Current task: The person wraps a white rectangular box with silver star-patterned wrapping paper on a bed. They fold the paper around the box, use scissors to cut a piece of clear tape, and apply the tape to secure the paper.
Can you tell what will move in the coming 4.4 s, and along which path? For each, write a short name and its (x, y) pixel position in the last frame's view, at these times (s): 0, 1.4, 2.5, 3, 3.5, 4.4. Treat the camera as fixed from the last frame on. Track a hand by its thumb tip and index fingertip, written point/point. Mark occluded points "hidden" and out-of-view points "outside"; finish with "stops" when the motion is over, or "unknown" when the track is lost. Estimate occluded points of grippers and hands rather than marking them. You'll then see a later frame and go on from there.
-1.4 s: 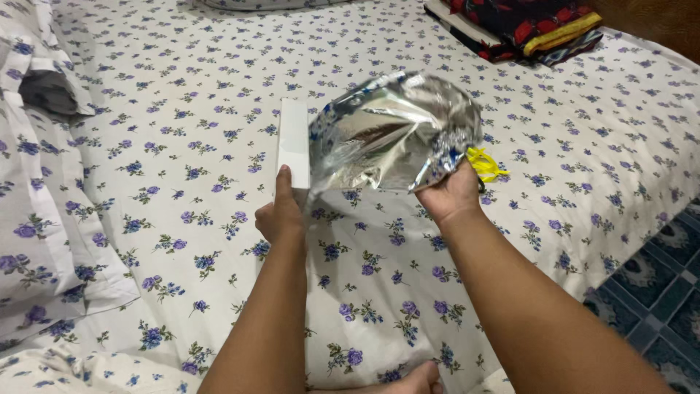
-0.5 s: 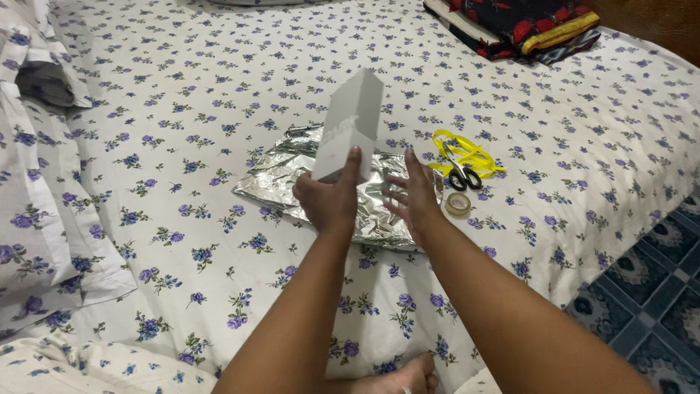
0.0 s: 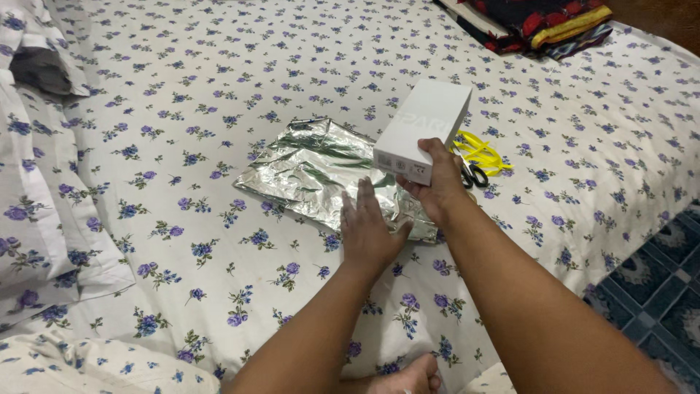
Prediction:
white rectangular box: (423, 129) (341, 191) (326, 177) (316, 170) stops
silver star-patterned wrapping paper: (334, 178) (361, 204) (361, 203) (360, 203) (364, 201) (347, 202)
left hand: (413, 222)/(364, 176) (348, 294)/(348, 238) (354, 298)/(341, 254) (365, 283)/(343, 234) (368, 294)/(372, 288) (346, 199)/(345, 192)
right hand: (424, 141)/(423, 144) (380, 191)/(383, 194) (345, 202)/(361, 176) (375, 178)/(392, 162) (444, 229)/(464, 223) (359, 180)/(371, 181)

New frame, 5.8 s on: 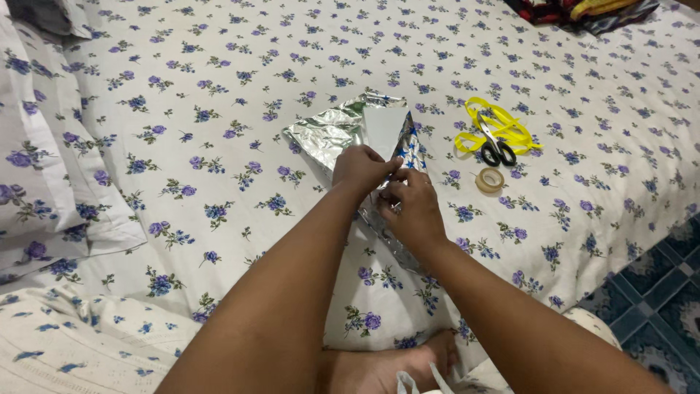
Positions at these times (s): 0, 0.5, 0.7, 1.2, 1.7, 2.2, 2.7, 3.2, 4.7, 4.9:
left hand: (401, 163)/(379, 167) (395, 168)/(373, 167) (393, 169)/(377, 175) (394, 158)/(376, 166) (391, 153)/(374, 157) (379, 160)/(364, 161) (385, 165)/(390, 144) (375, 174)/(391, 149) (379, 171)/(387, 149) (380, 170)/(386, 150)
right hand: (382, 202)/(385, 196) (399, 180)/(405, 189) (430, 158)/(439, 161) (393, 172)/(401, 152) (387, 177)/(404, 149) (386, 179)/(392, 151) (388, 184)/(393, 154) (395, 152)/(395, 131) (422, 121)/(429, 104) (465, 146)/(482, 135)

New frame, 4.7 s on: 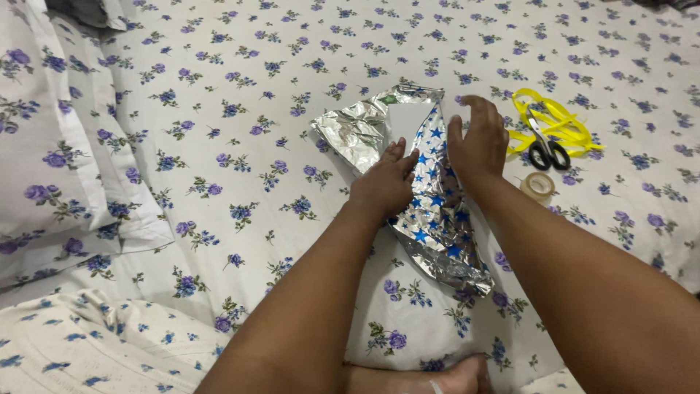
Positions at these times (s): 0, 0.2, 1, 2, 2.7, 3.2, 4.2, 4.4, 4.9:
silver star-patterned wrapping paper: (413, 184) (411, 188) (416, 189) (455, 223) stops
roll of clear tape: (537, 186) (525, 177) (477, 137) (496, 154) (514, 154) (519, 167) (524, 185) (515, 185) (503, 188)
left hand: (407, 175)/(416, 151) (407, 174)/(414, 151) (415, 153)/(406, 128) (472, 134)/(469, 111) (480, 126)/(481, 120) (482, 144)/(488, 142) (489, 147)/(468, 159) (489, 144)/(475, 159) (488, 154)/(486, 148)
right hand: (456, 121)/(465, 101) (503, 148)/(524, 136) (474, 152)/(487, 121) (504, 143)/(488, 121) (517, 137)/(497, 123) (517, 147)/(497, 140) (545, 170)/(508, 150) (535, 171)/(503, 152) (520, 175)/(511, 159)

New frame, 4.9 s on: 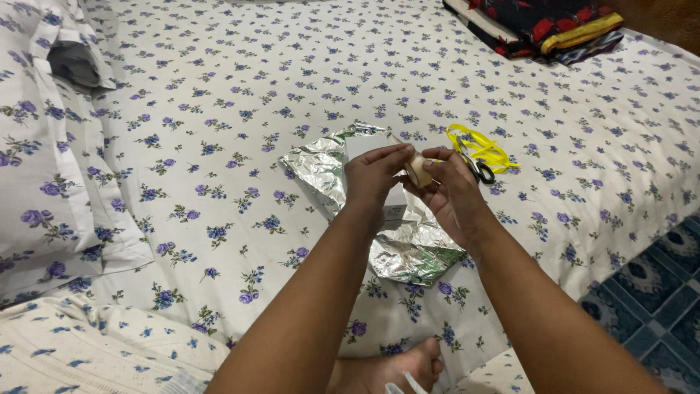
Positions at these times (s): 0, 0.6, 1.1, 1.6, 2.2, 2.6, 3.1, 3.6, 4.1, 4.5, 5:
roll of clear tape: (418, 171) (444, 162) hidden hidden hidden hidden hidden hidden hidden (412, 169) (414, 166)
black-handled scissors: (478, 167) hidden hidden hidden (471, 158) (479, 162) (502, 148) (476, 197) (471, 196) (469, 199) (471, 192)
left hand: (408, 150)/(409, 148) (414, 154)/(409, 154) (423, 165)/(408, 145) (409, 151)/(406, 148) (407, 156)/(399, 145) (410, 160)/(400, 149) (410, 155)/(402, 145) (423, 148)/(415, 138) (426, 154)/(417, 141) (423, 146)/(430, 129) (426, 140)/(434, 129)
right hand: (432, 163)/(428, 154) (443, 148)/(437, 148) (429, 156)/(421, 162) (431, 147)/(422, 154) (477, 164)/(483, 158) (480, 179)/(492, 174) (509, 161)/(507, 172) (499, 203)/(484, 227) (489, 204)/(477, 226) (487, 205)/(478, 227) (501, 199)/(476, 222)

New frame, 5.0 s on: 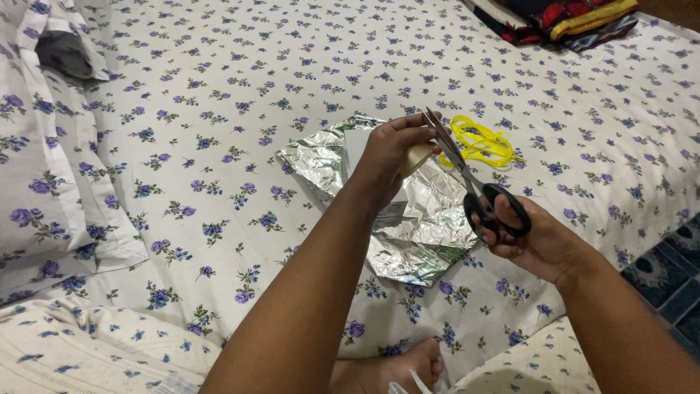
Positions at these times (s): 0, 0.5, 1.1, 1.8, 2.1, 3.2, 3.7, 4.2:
roll of clear tape: (416, 159) (418, 159) (420, 164) (437, 165) (441, 167) (432, 156) (438, 155) (446, 155)
black-handled scissors: (475, 186) (495, 153) (513, 181) (495, 200) stops
left hand: (428, 131)/(437, 120) (430, 132)/(440, 118) (429, 134)/(442, 121) (445, 142)/(451, 122) (451, 142)/(454, 123) (441, 136)/(443, 119) (451, 131)/(450, 115) (460, 130)/(462, 115)
right hand: (506, 193)/(480, 216) (521, 169)/(481, 194) (515, 197)/(526, 198) (476, 136)/(474, 134) (483, 139)/(484, 137) (563, 122)/(575, 121) (565, 106)/(567, 116) (546, 115)/(545, 112)

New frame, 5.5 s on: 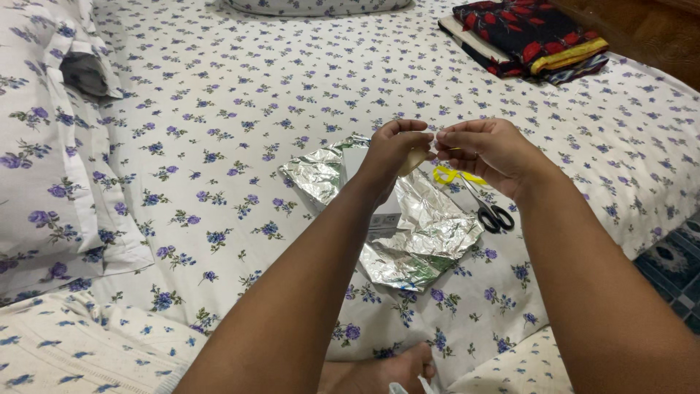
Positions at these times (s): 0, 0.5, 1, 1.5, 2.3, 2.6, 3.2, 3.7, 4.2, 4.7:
roll of clear tape: (413, 160) (411, 157) (399, 171) (399, 163) (392, 155) (388, 151) (382, 153) (382, 155) (383, 152) (375, 152)
black-handled scissors: (487, 209) (487, 209) (487, 209) (487, 209) (500, 207) (521, 157) (477, 186) (475, 182) (475, 182) (490, 186)
left hand: (425, 134)/(424, 126) (418, 135)/(421, 121) (403, 154)/(432, 126) (405, 146)/(436, 122) (404, 138)/(421, 112) (396, 134)/(413, 106) (398, 138)/(419, 111) (396, 140)/(420, 117) (394, 137)/(416, 118) (389, 136)/(410, 114)
right hand: (444, 136)/(440, 137) (453, 114)/(447, 118) (446, 120)/(444, 128) (487, 105)/(475, 122) (506, 220)/(527, 230) (527, 190)/(522, 192) (489, 201)/(487, 211) (486, 196)/(483, 207) (484, 197)/(482, 204) (500, 200)/(500, 211)

